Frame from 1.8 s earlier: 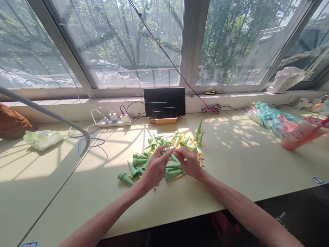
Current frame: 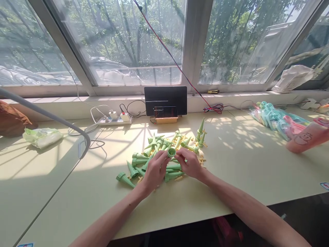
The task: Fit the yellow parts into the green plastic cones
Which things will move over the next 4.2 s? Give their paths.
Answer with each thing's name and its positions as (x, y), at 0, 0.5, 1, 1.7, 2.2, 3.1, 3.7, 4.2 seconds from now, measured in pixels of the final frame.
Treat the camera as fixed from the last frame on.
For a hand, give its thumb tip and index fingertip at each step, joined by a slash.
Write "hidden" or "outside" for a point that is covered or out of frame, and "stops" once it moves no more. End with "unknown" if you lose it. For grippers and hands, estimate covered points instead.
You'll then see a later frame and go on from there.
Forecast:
green plastic cone: (171, 152) (172, 150) (166, 157) (170, 149) (172, 151) (170, 160) (171, 153) (168, 155)
left hand: (168, 158)/(172, 159) (164, 155)/(167, 159) (162, 153)/(158, 166) (171, 158)/(176, 151) (166, 157)/(173, 147) (170, 156)/(165, 166) (168, 158)/(173, 151) (164, 151)/(160, 166)
right hand: (177, 155)/(176, 159) (179, 152)/(176, 152) (174, 158)/(170, 157) (178, 155)/(174, 156) (177, 153)/(175, 155) (176, 156)/(173, 156) (177, 155)/(174, 158) (176, 157)/(171, 156)

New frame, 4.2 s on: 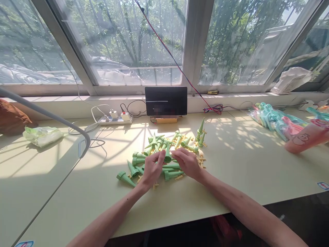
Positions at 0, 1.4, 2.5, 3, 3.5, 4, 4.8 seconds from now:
green plastic cone: (168, 154) (170, 151) (168, 156) (169, 157) (169, 155) (172, 151) (173, 147)
left hand: (164, 151)/(160, 166) (168, 155)/(171, 149) (171, 154)/(169, 166) (171, 154)/(166, 168) (171, 156)/(164, 164) (169, 156)/(172, 157) (166, 153)/(167, 148)
right hand: (175, 156)/(171, 155) (176, 153)/(175, 155) (174, 156)/(172, 155) (173, 156)/(172, 158) (175, 155)/(174, 158) (174, 156)/(176, 161) (175, 153)/(177, 156)

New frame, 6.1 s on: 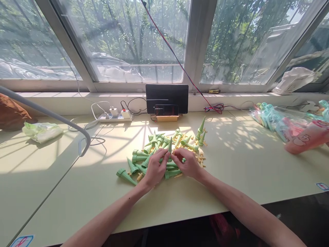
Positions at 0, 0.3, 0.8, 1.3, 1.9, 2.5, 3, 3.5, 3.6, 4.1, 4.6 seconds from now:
green plastic cone: (170, 148) (170, 149) (168, 147) (164, 145) (166, 149) (167, 151) (168, 154) (169, 154) (168, 154) (168, 154) (166, 160)
small yellow plastic valve: (172, 154) (172, 154) (172, 152) (178, 144) (180, 143) (179, 147) hidden hidden hidden hidden hidden
small yellow plastic valve: hidden hidden hidden hidden hidden hidden hidden hidden hidden (176, 147) (172, 153)
left hand: (169, 153)/(171, 158) (169, 153)/(169, 161) (169, 153)/(171, 153) (166, 151)/(164, 143) (170, 155)/(173, 149) (167, 155)/(171, 153) (170, 155)/(171, 158) stops
right hand: (173, 156)/(175, 158) (173, 157)/(175, 160) (172, 155)/(172, 155) (179, 146)/(177, 146) (181, 145)/(179, 146) (179, 148)/(177, 151) (177, 149)/(181, 156) (176, 150)/(178, 154) (176, 150)/(178, 154) (177, 146)/(176, 150) (173, 153)/(173, 155)

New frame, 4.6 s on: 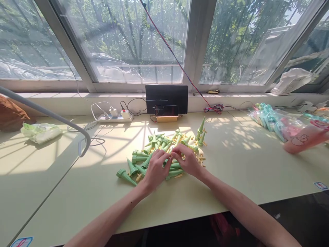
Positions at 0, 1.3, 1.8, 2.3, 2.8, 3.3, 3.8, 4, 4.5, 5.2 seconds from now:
green plastic cone: (166, 161) hidden (166, 158) (168, 156) (168, 156) (167, 149) (166, 144) stops
small yellow plastic valve: (172, 153) (172, 152) (177, 147) (177, 148) (175, 149) (176, 148) (177, 148) (176, 148) (176, 148) (172, 149)
left hand: (172, 157)/(172, 160) (170, 157)/(174, 157) (170, 156)/(171, 157) (170, 159)/(166, 162) (169, 160)/(167, 161) (168, 154)/(167, 148) (168, 151)/(171, 149) stops
right hand: (173, 153)/(173, 156) (174, 155)/(172, 155) (179, 151)/(176, 150) (178, 151)/(176, 150) (177, 152)/(175, 151) (178, 151)/(176, 151) (179, 151)/(177, 151) (179, 151)/(177, 151) (178, 151)/(176, 151) (174, 153)/(172, 152)

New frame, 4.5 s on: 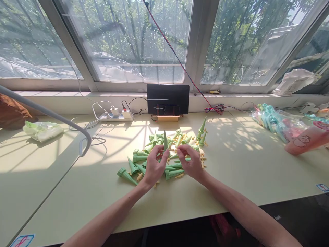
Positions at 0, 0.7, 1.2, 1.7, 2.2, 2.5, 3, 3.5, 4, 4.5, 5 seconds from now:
left hand: (170, 151)/(168, 149) (171, 152)/(171, 149) (173, 155)/(171, 148) stops
right hand: (179, 151)/(177, 151) (175, 153)/(173, 151) (177, 151)/(174, 149) (176, 152)/(174, 151) (177, 151)/(176, 155) (176, 151)/(175, 150) (176, 152)/(175, 154) (175, 153)/(174, 151) (176, 151)/(179, 160) (175, 153)/(174, 154) (176, 151)/(175, 154)

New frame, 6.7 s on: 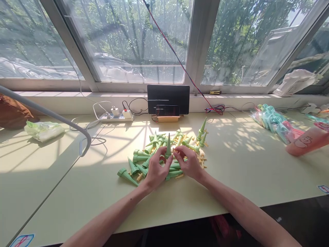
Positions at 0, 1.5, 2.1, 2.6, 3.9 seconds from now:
green plastic cone: (169, 148) (167, 148) (167, 150) (168, 151) (169, 155)
left hand: (174, 156)/(172, 150) (173, 155)/(172, 153) (173, 156)/(174, 155) stops
right hand: (175, 153)/(174, 152) (175, 153)/(174, 155) (176, 153)/(176, 158) (176, 152)/(181, 161) (176, 154)/(183, 161)

